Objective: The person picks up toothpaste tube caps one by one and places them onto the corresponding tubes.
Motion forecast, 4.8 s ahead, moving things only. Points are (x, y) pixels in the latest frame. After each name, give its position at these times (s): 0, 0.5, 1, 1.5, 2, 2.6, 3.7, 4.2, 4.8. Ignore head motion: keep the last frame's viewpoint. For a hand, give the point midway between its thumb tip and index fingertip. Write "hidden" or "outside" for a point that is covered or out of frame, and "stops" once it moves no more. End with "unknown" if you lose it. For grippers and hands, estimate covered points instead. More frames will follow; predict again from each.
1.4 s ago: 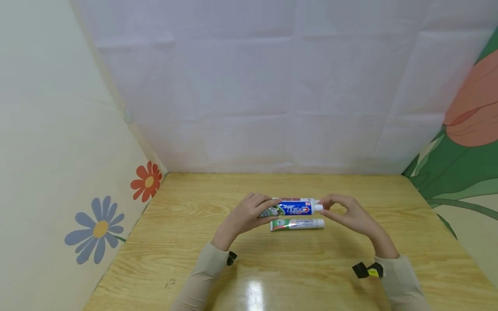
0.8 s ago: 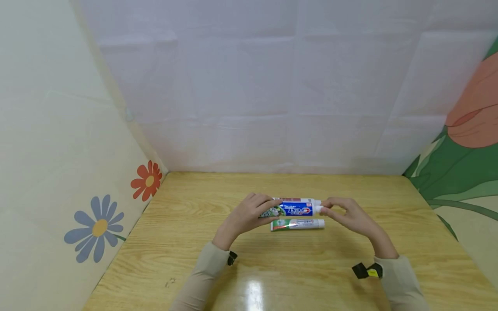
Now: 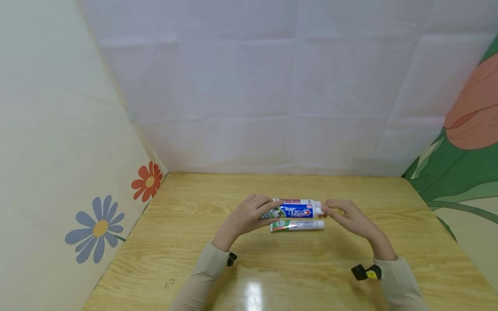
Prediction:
blue and green Crest toothpaste tube: (288, 211) (286, 211) (286, 211) (287, 211) (287, 212) (287, 211) (293, 225) (293, 235) (294, 245)
small white toothpaste cap: (320, 211) (319, 211) (319, 210) (319, 211) (320, 211) (319, 212) (324, 225) (323, 235) (325, 245)
left hand: (271, 213) (271, 213) (271, 213) (271, 214) (272, 214) (272, 214) (273, 227) (271, 237) (271, 246)
right hand: (315, 214) (309, 212) (311, 213) (311, 213) (312, 213) (309, 214) (314, 227) (314, 237) (316, 247)

